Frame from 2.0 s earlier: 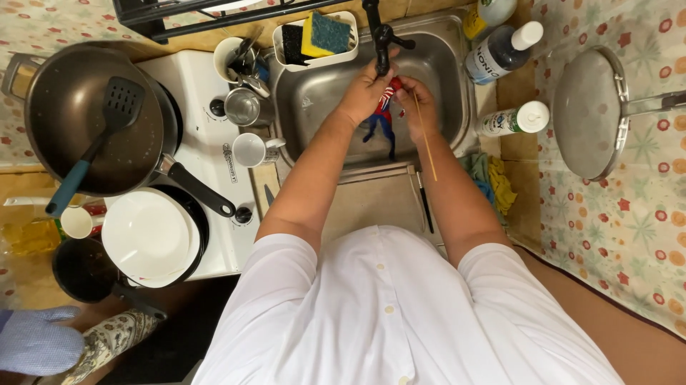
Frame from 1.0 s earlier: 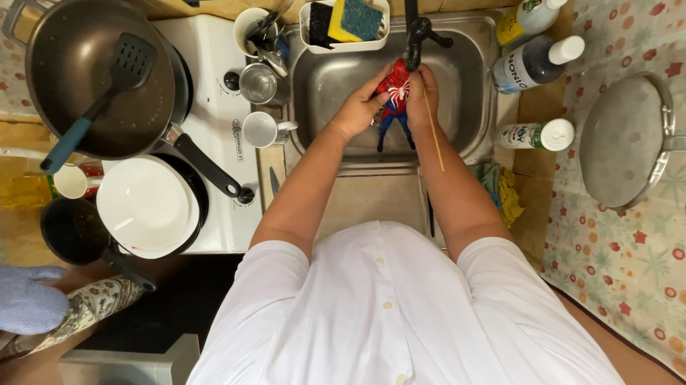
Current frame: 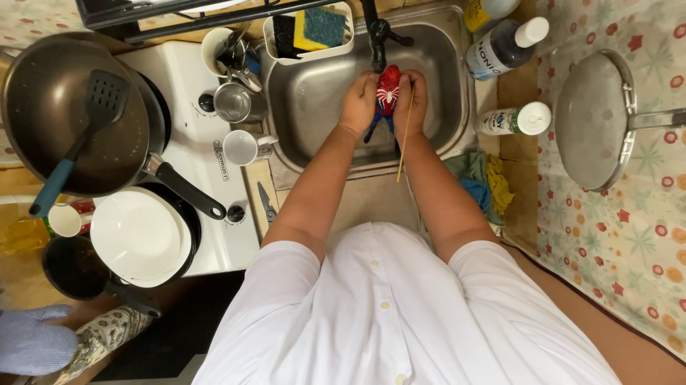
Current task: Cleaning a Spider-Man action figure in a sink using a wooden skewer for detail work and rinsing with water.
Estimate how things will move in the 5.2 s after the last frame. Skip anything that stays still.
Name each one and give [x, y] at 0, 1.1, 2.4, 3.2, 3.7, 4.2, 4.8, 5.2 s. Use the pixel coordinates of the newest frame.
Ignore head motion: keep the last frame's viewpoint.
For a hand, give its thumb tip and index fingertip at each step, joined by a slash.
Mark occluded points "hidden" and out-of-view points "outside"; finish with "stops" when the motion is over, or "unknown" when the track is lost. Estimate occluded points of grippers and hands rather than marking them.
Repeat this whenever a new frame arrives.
Spider-Man action figure: [386, 102] [386, 99] [359, 98] [300, 162] [298, 152] [292, 141] [306, 169] [311, 129]
thin wooden skewer: [405, 134] [408, 133] [448, 113] [393, 87] [424, 163] [409, 163] stops
left hand: [371, 78]/[381, 86] [370, 82]/[375, 91] [360, 98]/[355, 82] [301, 180]/[282, 161] [295, 163]/[277, 150] [261, 142]/[260, 129] [285, 169]/[277, 143] [275, 141]/[252, 113]
right hand: [405, 77]/[400, 77] [405, 76]/[400, 73] [420, 68]/[402, 70] [399, 96]/[392, 99] [447, 184]/[449, 168] [443, 186]/[447, 177] [370, 181]/[376, 152] [360, 169]/[361, 153]

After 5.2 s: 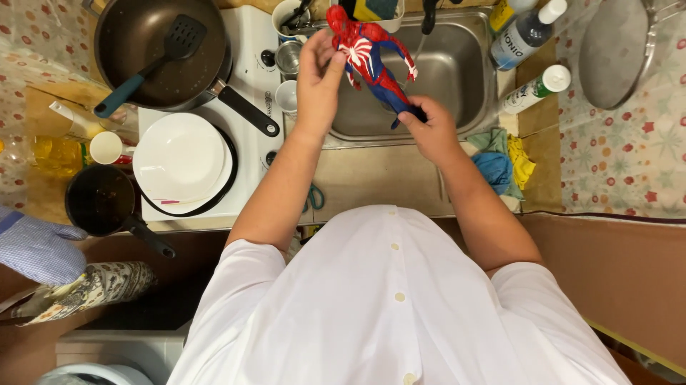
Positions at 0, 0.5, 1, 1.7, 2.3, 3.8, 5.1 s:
Spider-Man action figure: [369, 62] [383, 45] [376, 63] [380, 72] [370, 73] [384, 68] [404, 69]
left hand: [341, 57]/[326, 32] [412, 99]/[381, 61] [387, 101]/[371, 70] [380, 96]/[372, 68] [366, 93]/[366, 86] [386, 110]/[383, 79] [395, 116]/[391, 83]
right hand: [401, 114]/[403, 102] [401, 117]/[407, 109] [425, 112]/[421, 102] [416, 129]/[407, 118] [441, 113]/[417, 102] [414, 137]/[407, 120] [416, 31]/[420, 6]

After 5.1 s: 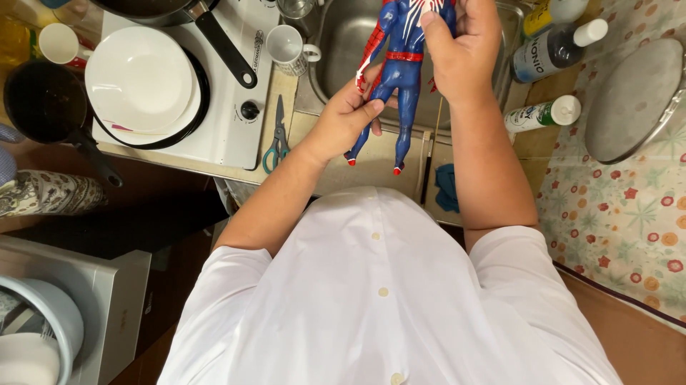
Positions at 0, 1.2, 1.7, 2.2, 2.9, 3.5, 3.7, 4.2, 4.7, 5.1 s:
Spider-Man action figure: [405, 53] [409, 60] [411, 62] [410, 62] [410, 60] [410, 56] [411, 54] [411, 52] [404, 44] [390, 47]
left hand: [383, 103]/[389, 64] [387, 108]/[397, 71] [389, 108]/[394, 69] [385, 107]/[394, 77] [385, 104]/[394, 72] [385, 101]/[392, 64] [386, 99]/[391, 59] [388, 98]/[394, 59] [378, 85]/[380, 52] [370, 79]/[369, 49]
right hand: [429, 12]/outside [425, 35]/outside [433, 31]/outside [440, 25]/outside [437, 29]/outside [426, 44]/outside [430, 35]/outside [421, 22]/outside [398, 39]/outside [456, 20]/outside

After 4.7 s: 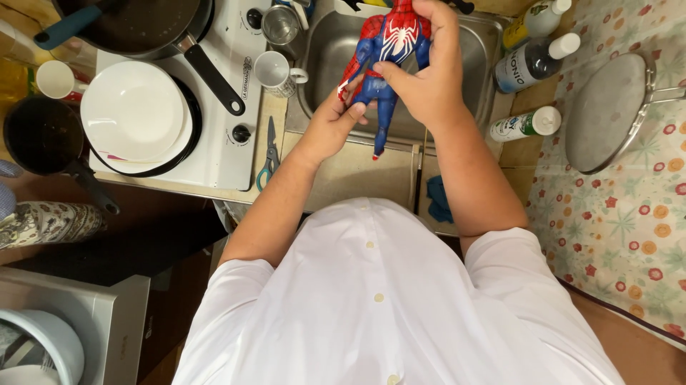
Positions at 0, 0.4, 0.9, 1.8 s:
Spider-Man action figure: [385, 68] [373, 70] [353, 67] [344, 53]
left hand: [364, 106]/[364, 75] [355, 100]/[353, 72] [340, 103]/[345, 80] [335, 98]/[337, 76]
right hand: [377, 65]/[416, 8] [430, 46]/[417, 21] [411, 34]/[417, 31] [455, 15]/[443, 21]

